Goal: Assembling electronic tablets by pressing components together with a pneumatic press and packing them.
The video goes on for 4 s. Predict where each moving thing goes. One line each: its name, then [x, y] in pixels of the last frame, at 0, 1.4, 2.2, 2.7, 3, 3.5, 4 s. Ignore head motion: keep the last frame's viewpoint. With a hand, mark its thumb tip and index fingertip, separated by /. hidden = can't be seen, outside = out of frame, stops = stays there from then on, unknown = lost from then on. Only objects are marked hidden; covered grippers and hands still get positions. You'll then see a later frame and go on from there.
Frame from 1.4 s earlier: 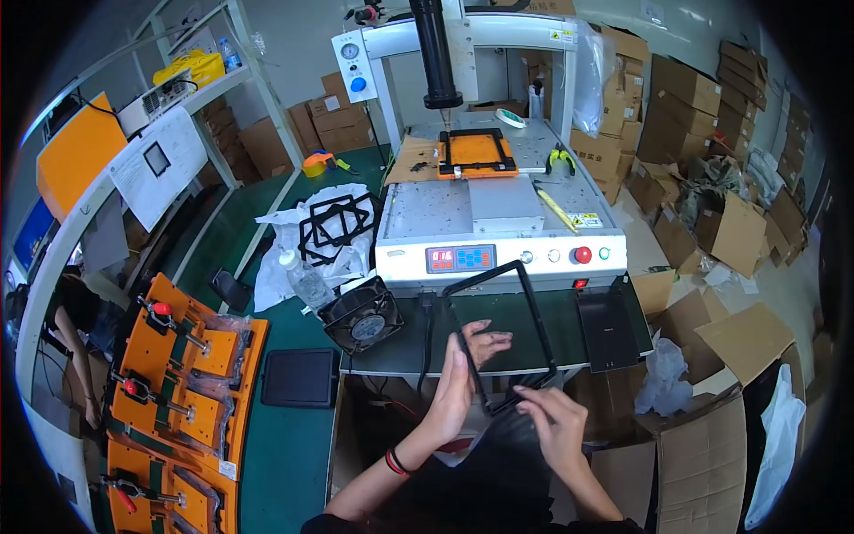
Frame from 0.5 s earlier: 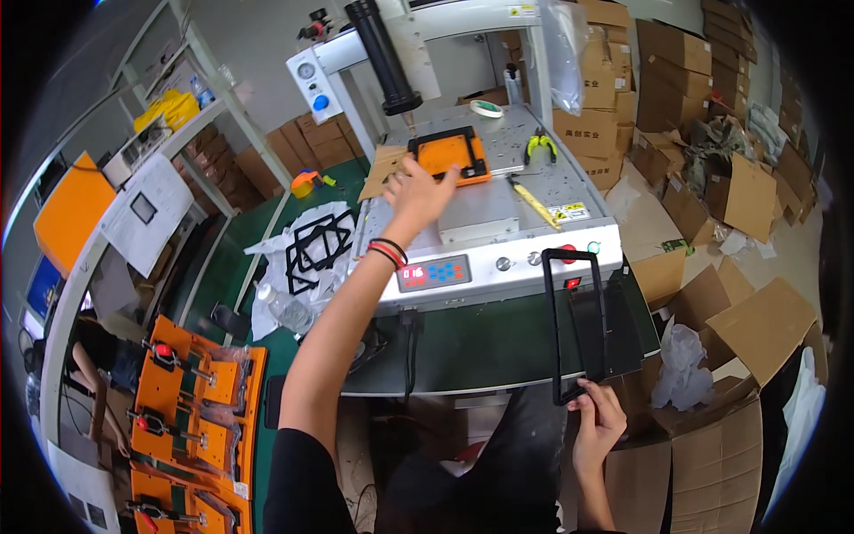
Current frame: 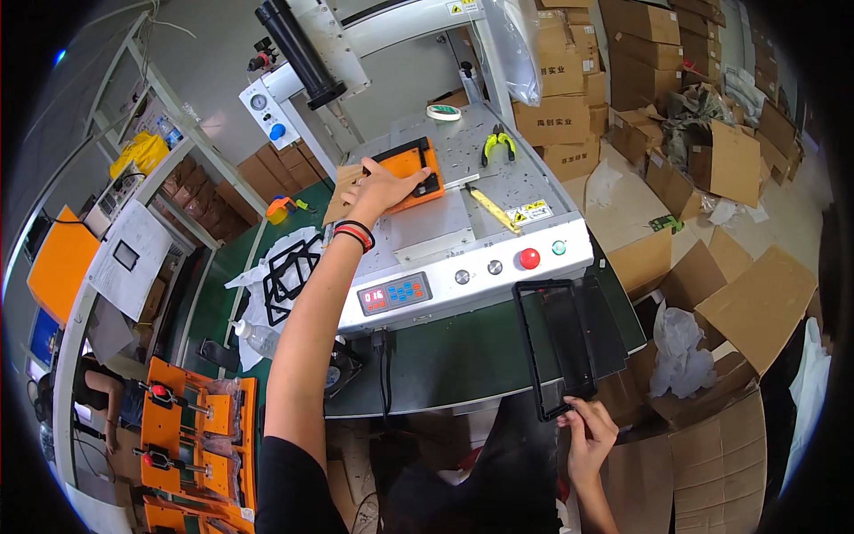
black plastic tablet frame: [555, 348] [408, 191] [400, 173] stops
black plastic tablet frame: [403, 174] [294, 456] [378, 435] [444, 466] [436, 499] [392, 485] [392, 467]
left hand: [427, 173]/[368, 172] [315, 485]/[263, 442] [414, 480]/[345, 423] [340, 483]/[468, 482] [396, 502]/[475, 481] [349, 506]/[435, 450] [345, 484]/[428, 426]
right hand: [570, 411]/[566, 400] [440, 231]/[442, 205] [510, 317]/[534, 275] [511, 398]/[404, 385] [487, 459]/[382, 444] [572, 356]/[594, 326] [602, 357]/[635, 306]

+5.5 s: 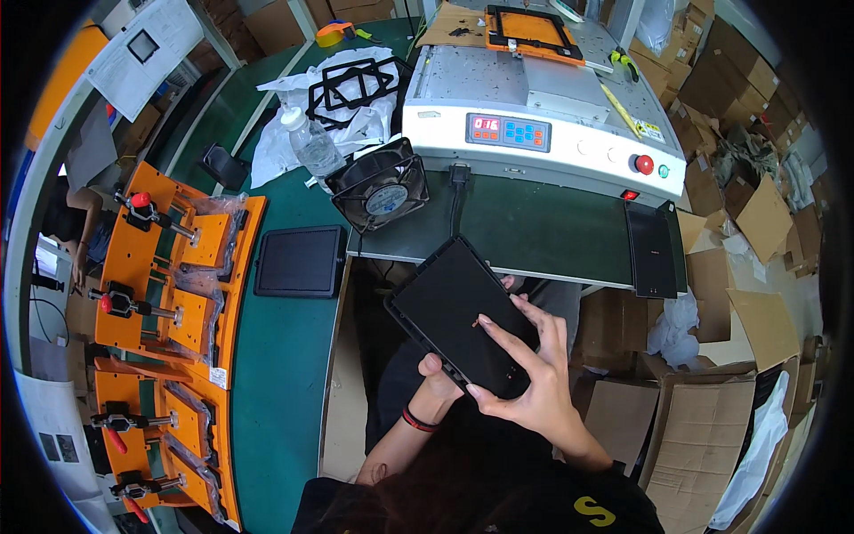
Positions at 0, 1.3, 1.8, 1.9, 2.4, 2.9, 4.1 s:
black plastic tablet frame: [463, 320] [394, 322] [316, 353] [308, 350] [253, 376] [229, 377] [280, 395]
black tablet back panel: [466, 319] [351, 324] [271, 368] [264, 369] [227, 399] [209, 397] [260, 408]
left hand: [430, 357]/[491, 273] [360, 304]/[368, 285] [301, 370]/[294, 350] [311, 389]/[297, 365] [265, 413]/[257, 399] [240, 430]/[225, 419] [222, 450]/[216, 443]
right hand: [477, 389]/[489, 323] [401, 290]/[396, 250] [294, 319]/[284, 286] [282, 324]/[273, 290] [298, 400]/[273, 335] [287, 405]/[260, 395] [320, 412]/[304, 406]

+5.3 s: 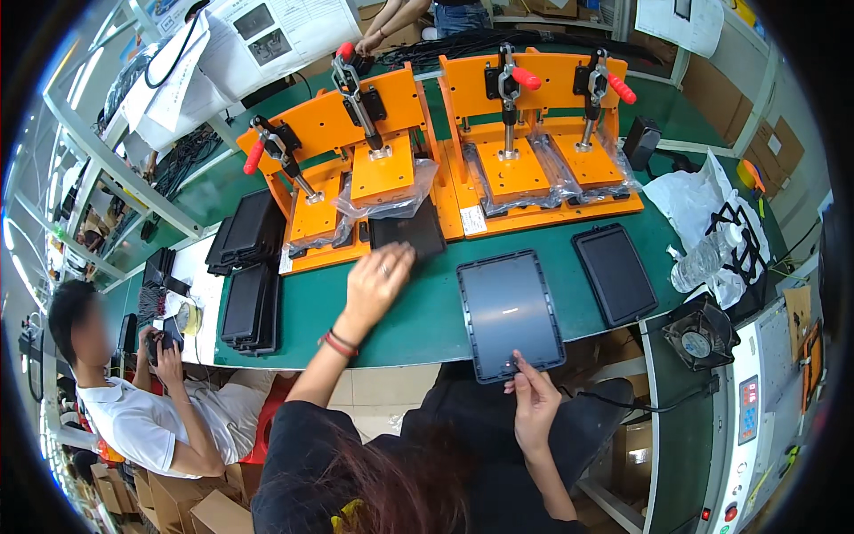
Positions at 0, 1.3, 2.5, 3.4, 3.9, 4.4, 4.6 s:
black plastic tablet frame: [510, 315] [396, 219] stops
black tablet back panel: [510, 314] [396, 218] [394, 216] [394, 216] [394, 216] hidden hidden
assembled black tablet cover: [406, 232] [438, 329] stops
red-handled toggle clamp lever: [346, 52] [346, 52] [346, 52] [346, 52] [347, 51] [347, 115] [347, 115]
left hand: [403, 273]/[410, 254] [357, 297]/[345, 275] [351, 178]/[340, 164] [286, 72]/[291, 64] [314, 5]/[320, 27] [332, 10]/[350, 25] [348, 9]/[368, 6]
right hand: [515, 375]/[514, 355] [388, 231]/[389, 220] [414, 171]/[418, 161] [446, 194]/[445, 178] [466, 207]/[465, 189] [422, 222]/[428, 208] [464, 223]/[473, 210]

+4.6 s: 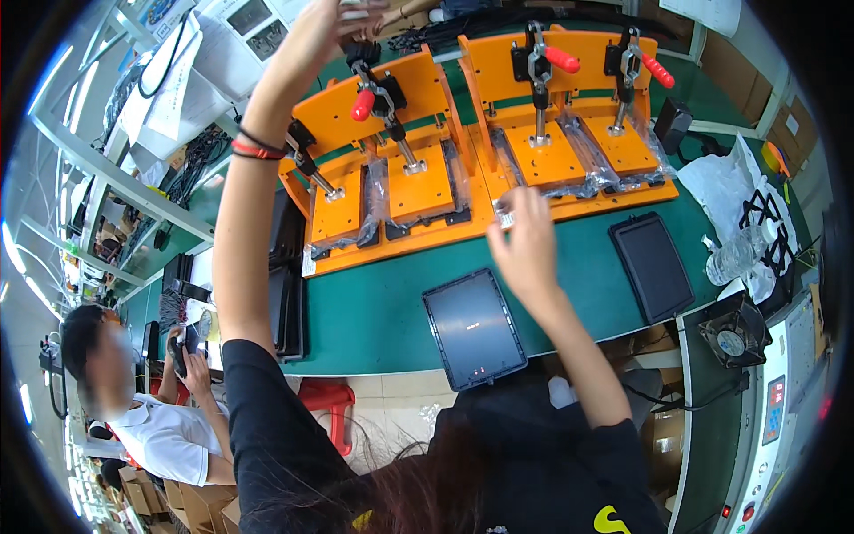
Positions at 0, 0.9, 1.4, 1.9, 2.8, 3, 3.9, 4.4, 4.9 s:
assembled black tablet cover: [474, 330] [478, 332] [638, 275] [663, 269] hidden hidden hidden [699, 310] [699, 310]
left hand: outside [432, 296]/[429, 277] [611, 215]/[599, 215] [645, 215]/[629, 203] [691, 514]/[692, 516] [696, 507]/[696, 510] [702, 499]/[697, 501] outside [700, 478]/[693, 484]
right hand: [499, 217]/[507, 203] [494, 382]/[490, 384] [634, 331]/[618, 342] [670, 303]/[665, 320] outside unknown

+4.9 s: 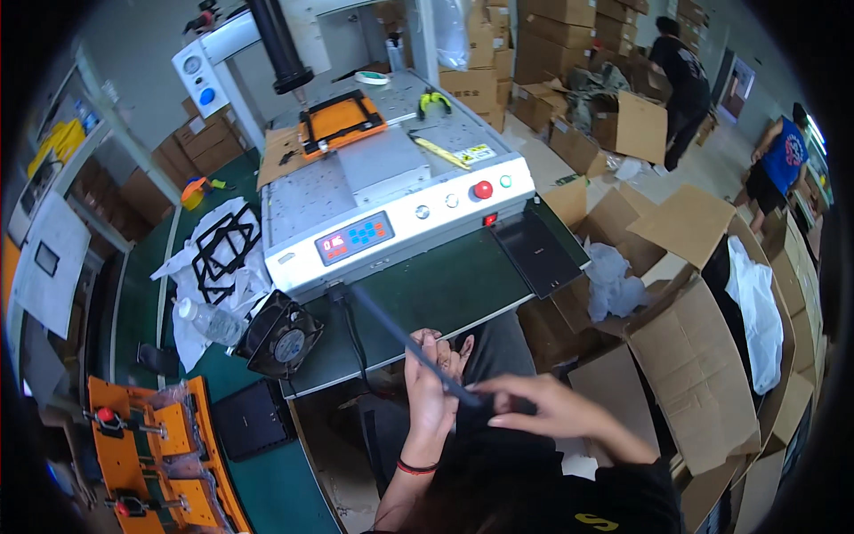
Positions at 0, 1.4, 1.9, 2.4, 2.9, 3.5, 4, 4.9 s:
black plastic tablet frame: [340, 119] [343, 125] [348, 130] [356, 393] [365, 435] [442, 359] [501, 381] [393, 382]
black plastic tablet frame: [416, 347] [503, 323] [479, 348] [371, 128] [348, 145] [343, 133] stops
left hand: [429, 336]/[440, 337] [368, 110]/[298, 117] [376, 123]/[304, 120] [352, 459]/[303, 360] [361, 475]/[349, 420] [463, 412]/[394, 357] [450, 417]/[556, 379] [379, 434]/[422, 352]
right hand: [496, 414]/[482, 382] [541, 377]/[532, 365] [534, 393]/[523, 383] [403, 173]/[399, 157] [350, 165]/[352, 159] [475, 347]/[443, 270] [579, 296]/[484, 260] [533, 286]/[572, 226]

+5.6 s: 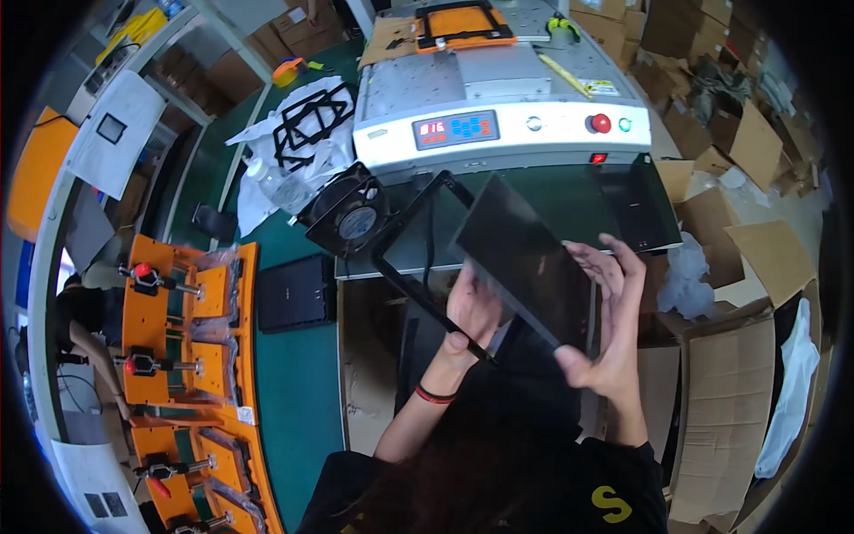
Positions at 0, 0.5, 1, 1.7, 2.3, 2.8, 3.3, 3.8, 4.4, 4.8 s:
black plastic tablet frame: [447, 264] [457, 264] [459, 266] [493, 265] [351, 367] [280, 491] [272, 526] [296, 503] [263, 519] [260, 521]
black tablet back panel: [527, 264] [471, 271] [463, 267] [494, 268] [347, 370] [283, 491] [274, 525] [296, 503] [264, 519] [262, 521]
red-handled toggle clamp lever: hidden hidden hidden hidden outside outside outside outside [146, 523] [146, 527]
left hand: [465, 336]/[485, 240] [464, 362]/[504, 234] [451, 364]/[513, 242] [467, 286]/[463, 252] [313, 367]/[303, 345] [260, 519]/[250, 509] outside outside/[125, 533] [128, 519]/[129, 516] outside
right hand: [560, 348]/[612, 236] [492, 352]/[554, 257] [486, 349]/[548, 257] [534, 292]/[534, 256] [330, 342]/[297, 304] [323, 485]/[262, 430] [324, 523]/[304, 526] [339, 508]/[326, 508] [278, 531]/[273, 529] outside/[269, 533]

